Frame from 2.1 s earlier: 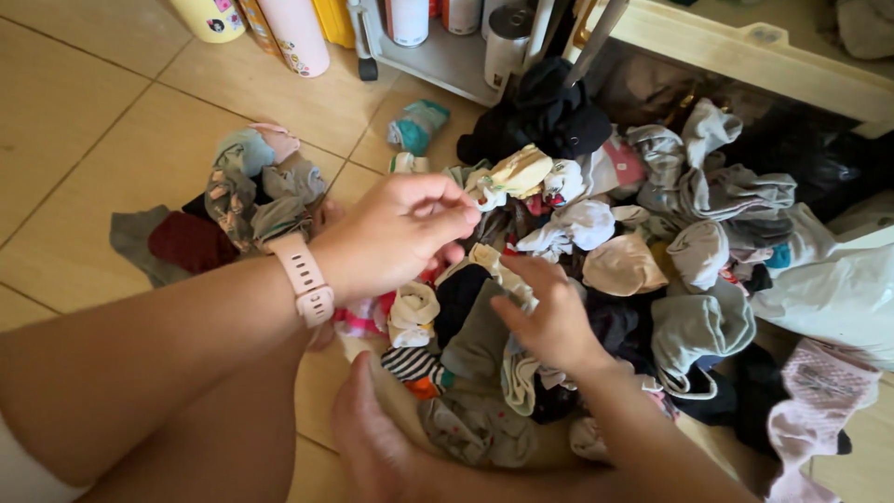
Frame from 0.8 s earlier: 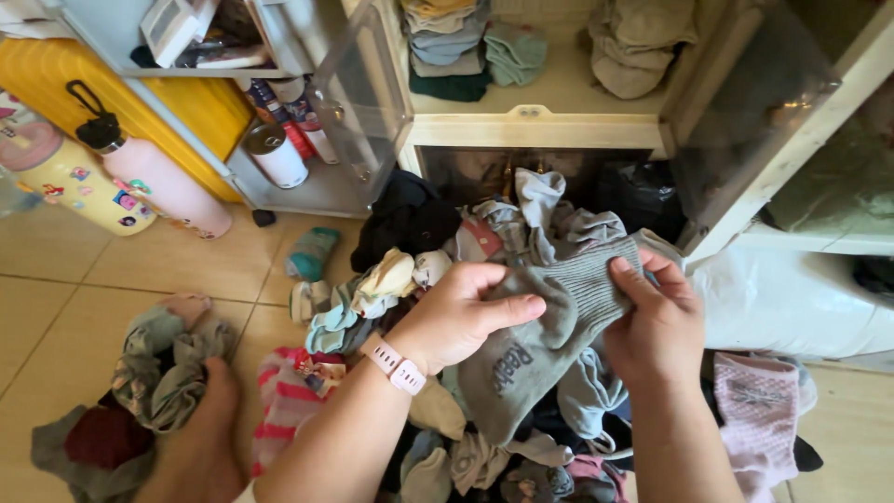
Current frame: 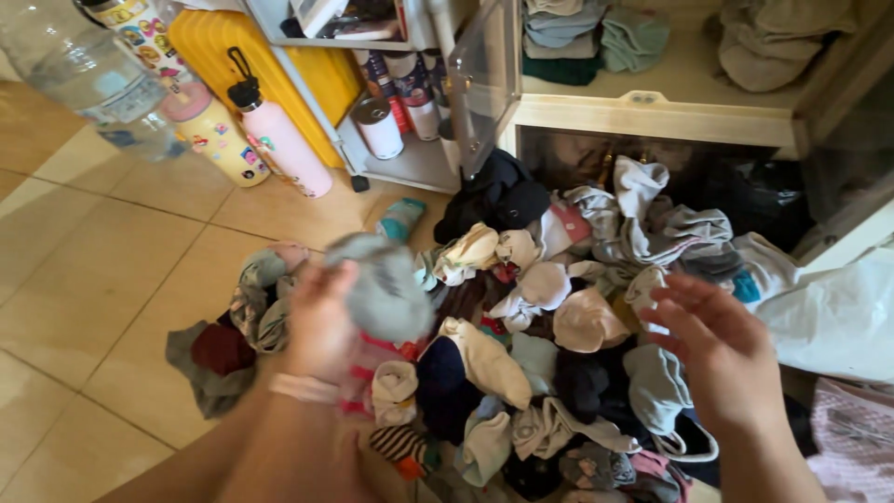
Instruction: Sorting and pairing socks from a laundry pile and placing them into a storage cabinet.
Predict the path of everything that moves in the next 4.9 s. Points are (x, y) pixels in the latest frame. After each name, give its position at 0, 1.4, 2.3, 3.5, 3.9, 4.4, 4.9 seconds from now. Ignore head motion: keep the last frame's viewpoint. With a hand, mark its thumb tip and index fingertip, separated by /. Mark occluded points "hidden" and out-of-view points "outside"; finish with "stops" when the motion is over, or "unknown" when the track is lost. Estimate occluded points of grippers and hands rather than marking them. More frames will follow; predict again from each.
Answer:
grey Reebok sock: (380, 286) (316, 288) stops
pale green ankle sock: (425, 271) (420, 304) (599, 369) (247, 290) (250, 301) stops
navy blue sock: (441, 374) (441, 374) (441, 374) (441, 374) (433, 352) (483, 368) (489, 306)
left hand: (346, 262)/(352, 253) (404, 275)/(425, 256) (515, 381)/(509, 385) (274, 287)/(265, 280) (440, 358)/(422, 339) (405, 286)/(445, 306) (398, 279)/(421, 284)
right hand: (668, 307)/(667, 282) (647, 316)/(639, 300) (615, 371)/(602, 291) (625, 319)/(600, 295) (621, 321)/(597, 303) (546, 396)/(529, 315) (646, 306)/(614, 292)

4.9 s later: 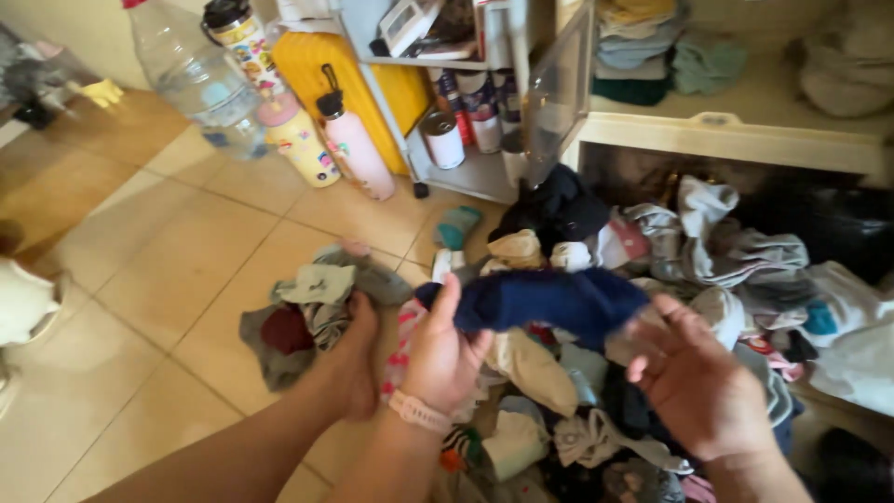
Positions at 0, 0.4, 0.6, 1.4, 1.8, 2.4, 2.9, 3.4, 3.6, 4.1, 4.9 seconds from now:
navy blue sock: (538, 303) (279, 269) (260, 311) stops
cream ankle socks: (531, 366) (531, 366) (531, 366) (542, 334) (604, 360) (616, 346) (586, 391) (580, 379) (590, 385) (610, 388) (575, 371)
left hand: (445, 278)/(466, 284) (258, 285)/(270, 290) (354, 328)/(345, 309) (517, 340)/(517, 331) (557, 349)/(561, 331) (585, 381)/(582, 368) (562, 347)/(558, 360) (557, 335)/(554, 337) (547, 332)/(541, 334) (563, 333)/(560, 314) (564, 330)/(539, 287)
right hand: (692, 319)/(658, 305) (698, 312)/(657, 295) (690, 312)/(650, 296) (609, 353)/(613, 305) (610, 367)/(633, 315) (618, 393)/(636, 334) (618, 363)/(629, 357) (583, 392)/(577, 373) (591, 384)/(585, 379) (646, 355)/(593, 348) (581, 416)/(569, 401)

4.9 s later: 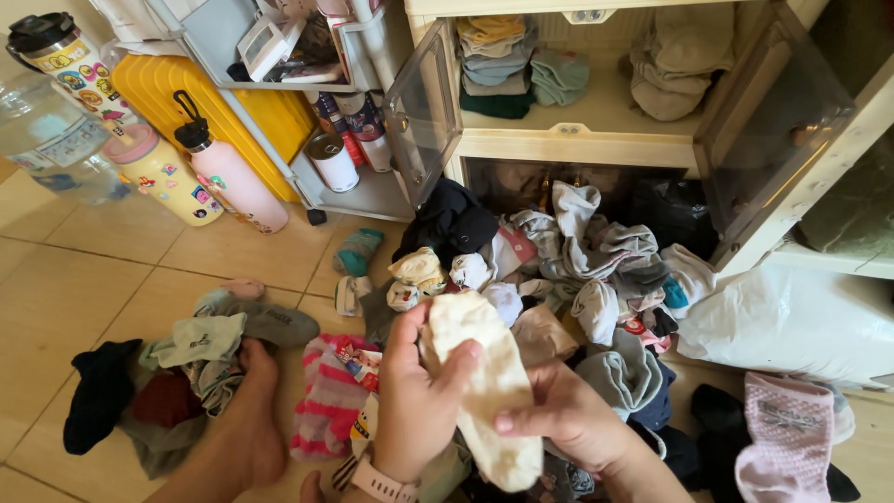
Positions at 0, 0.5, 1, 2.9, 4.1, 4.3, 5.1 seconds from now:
cream ankle socks: (485, 384) (480, 386) (510, 385) hidden hidden hidden (541, 46)
white and light blue socks: (438, 466) (438, 466) (438, 466) (438, 466) (438, 466) (438, 466) (443, 419)
left hand: (472, 344)/(445, 305) (459, 342)/(437, 302) (473, 365)/(482, 377) unknown
right hand: (500, 425)/(489, 410) (491, 424)/(478, 411) (506, 385)/(497, 367) (533, 75)/(553, 68) (512, 369)/(509, 350) (524, 363)/(519, 345) (472, 429)/(456, 339)

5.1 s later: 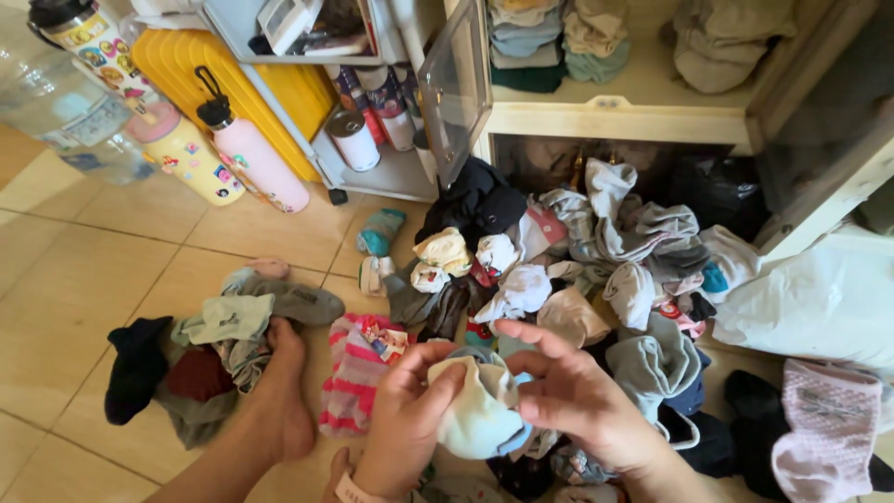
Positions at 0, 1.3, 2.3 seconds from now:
white and light blue socks: (478, 407) (498, 387) (476, 373)
left hand: (459, 375)/(459, 352) (491, 403)/(491, 379) (433, 349)/(439, 353)
right hand: (515, 418)/(495, 329) (516, 398)/(513, 381) (513, 421)/(510, 396)

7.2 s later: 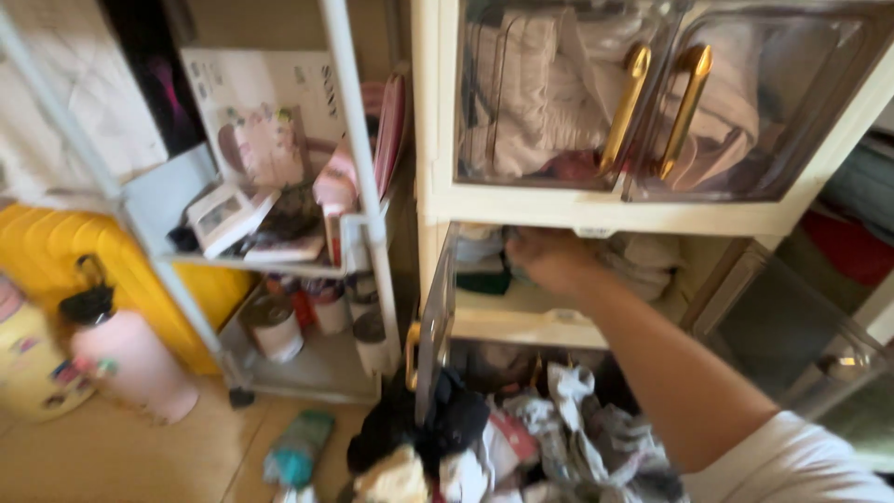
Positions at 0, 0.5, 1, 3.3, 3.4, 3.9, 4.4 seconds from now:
right hand: (507, 241)/(517, 216) outside/(587, 489) outside outside outside outside outside

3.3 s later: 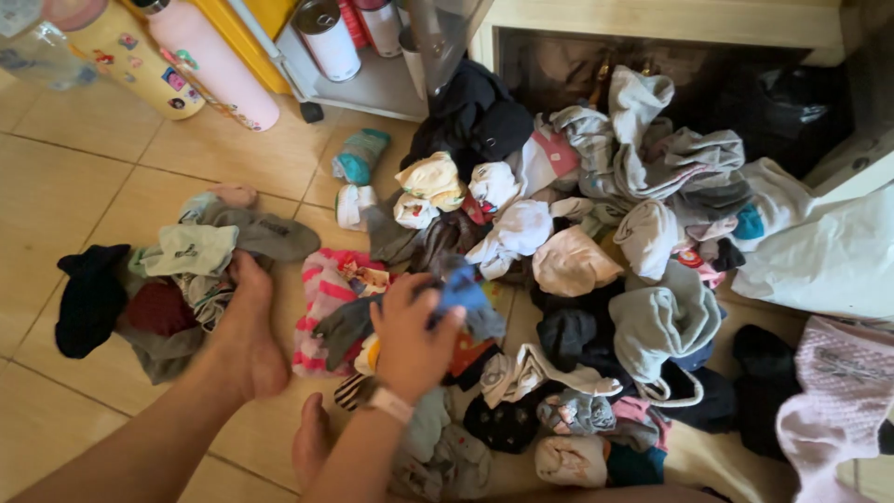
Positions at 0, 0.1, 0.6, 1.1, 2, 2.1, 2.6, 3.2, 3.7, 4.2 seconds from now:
blue and grey sock: (444, 300) (426, 292) (462, 265) (492, 307) (264, 220) (201, 180) (251, 199) stops
pale teal sock: (426, 422) (426, 422) (426, 422) (426, 422) (426, 422) (426, 422) (426, 422) (426, 422) (426, 422) (365, 419)
left hand: (459, 314)/(441, 301) (433, 292)/(436, 296) (432, 285)/(459, 287) (447, 315)/(457, 282) (271, 210)/(246, 186) (217, 174)/(159, 141) (393, 293)/(384, 283) (392, 354)/(378, 324) (241, 255)/(326, 275) (232, 250)/(317, 274)
right hand: outside (666, 460)/(687, 451) (483, 419)/(502, 291) (533, 338)/(545, 270) (543, 325)/(538, 280) (536, 325)/(530, 284) (551, 311)/(542, 280) (554, 308)/(546, 281) (550, 310)/(541, 285) (544, 311)/(536, 288)

